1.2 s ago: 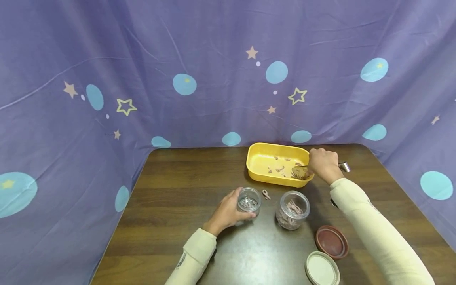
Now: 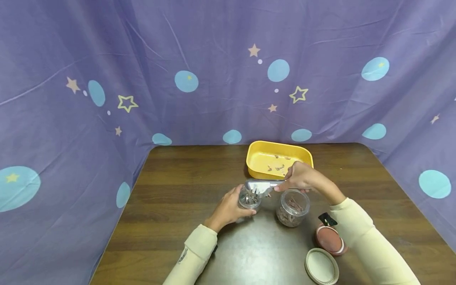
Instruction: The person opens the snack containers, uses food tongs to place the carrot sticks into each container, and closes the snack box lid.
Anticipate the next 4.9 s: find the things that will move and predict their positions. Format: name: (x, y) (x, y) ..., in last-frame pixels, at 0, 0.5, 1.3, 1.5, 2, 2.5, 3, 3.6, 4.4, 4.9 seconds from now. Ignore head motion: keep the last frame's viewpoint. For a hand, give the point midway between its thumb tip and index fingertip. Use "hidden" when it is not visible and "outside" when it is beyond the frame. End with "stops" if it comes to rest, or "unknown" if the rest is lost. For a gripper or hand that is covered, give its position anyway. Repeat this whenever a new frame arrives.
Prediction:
metal food tongs: (276, 186) (279, 179) (301, 170) (296, 170) (296, 171) (298, 170) (304, 165) (285, 186) (310, 169) (316, 171)
bunch of small pinkish sticks: (253, 192) (249, 201) hidden hidden hidden hidden hidden hidden hidden hidden
bunch of small pinkish sticks: hidden hidden hidden hidden hidden (276, 171) (280, 163) (256, 189) hidden hidden
right hand: (279, 188) (281, 185) (296, 175) (291, 175) (289, 175) (293, 173) (295, 166) (275, 186) (300, 169) (306, 175)

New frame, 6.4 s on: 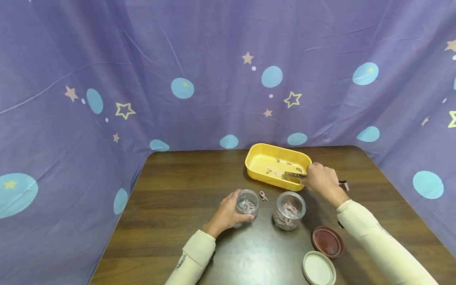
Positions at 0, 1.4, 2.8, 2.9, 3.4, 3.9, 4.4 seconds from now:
metal food tongs: (312, 179) (313, 172) (277, 197) (279, 195) (309, 172) (301, 173) (292, 173)
bunch of small pinkish sticks: hidden (285, 165) (247, 202) (248, 207) hidden hidden hidden
right hand: (300, 181) (301, 173) (269, 196) (272, 195) (299, 172) (293, 175) (284, 178)

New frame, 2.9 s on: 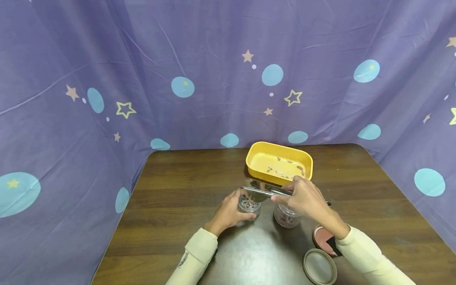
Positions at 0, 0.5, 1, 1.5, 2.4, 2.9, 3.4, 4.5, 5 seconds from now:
metal food tongs: (279, 193) (309, 170) (302, 171) (293, 171) (297, 169) (286, 184) (298, 182) (347, 200) (347, 201)
bunch of small pinkish sticks: hidden hidden hidden hidden (273, 166) (258, 186) (249, 202) hidden hidden
right hand: (272, 193) (300, 170) (294, 173) (285, 176) (286, 171) (277, 184) (292, 182) (338, 204) (333, 200)

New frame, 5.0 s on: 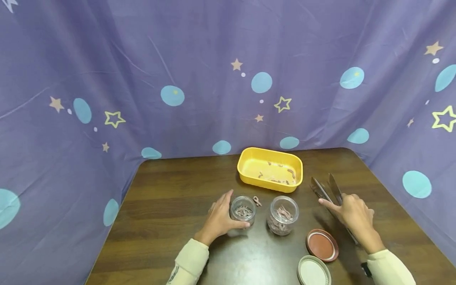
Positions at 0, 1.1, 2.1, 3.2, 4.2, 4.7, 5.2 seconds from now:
reddish-brown jar lid: (322, 245) (321, 243) (289, 194) (285, 206) stops
left hand: (237, 206) (283, 205) (277, 209) (275, 208) (276, 211) stops
right hand: (325, 205) (309, 245) (279, 195) (276, 209) stops

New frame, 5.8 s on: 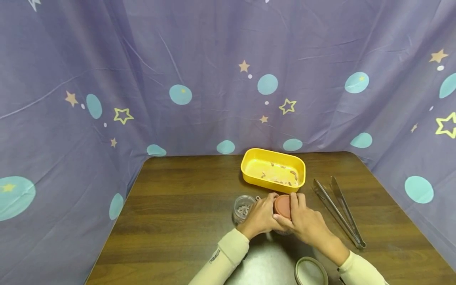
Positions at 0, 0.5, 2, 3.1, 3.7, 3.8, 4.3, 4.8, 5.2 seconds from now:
cream-white jar lid: (311, 273) (311, 273) (310, 274) (251, 200) (242, 198) (242, 200) (245, 205) (241, 208) (242, 208)
left hand: (278, 211) (277, 211) (246, 208) (240, 208) (239, 209) stops
right hand: (277, 205) (278, 205) (295, 268) (242, 202) (233, 196) (234, 197) (239, 210) (237, 211) (236, 212)

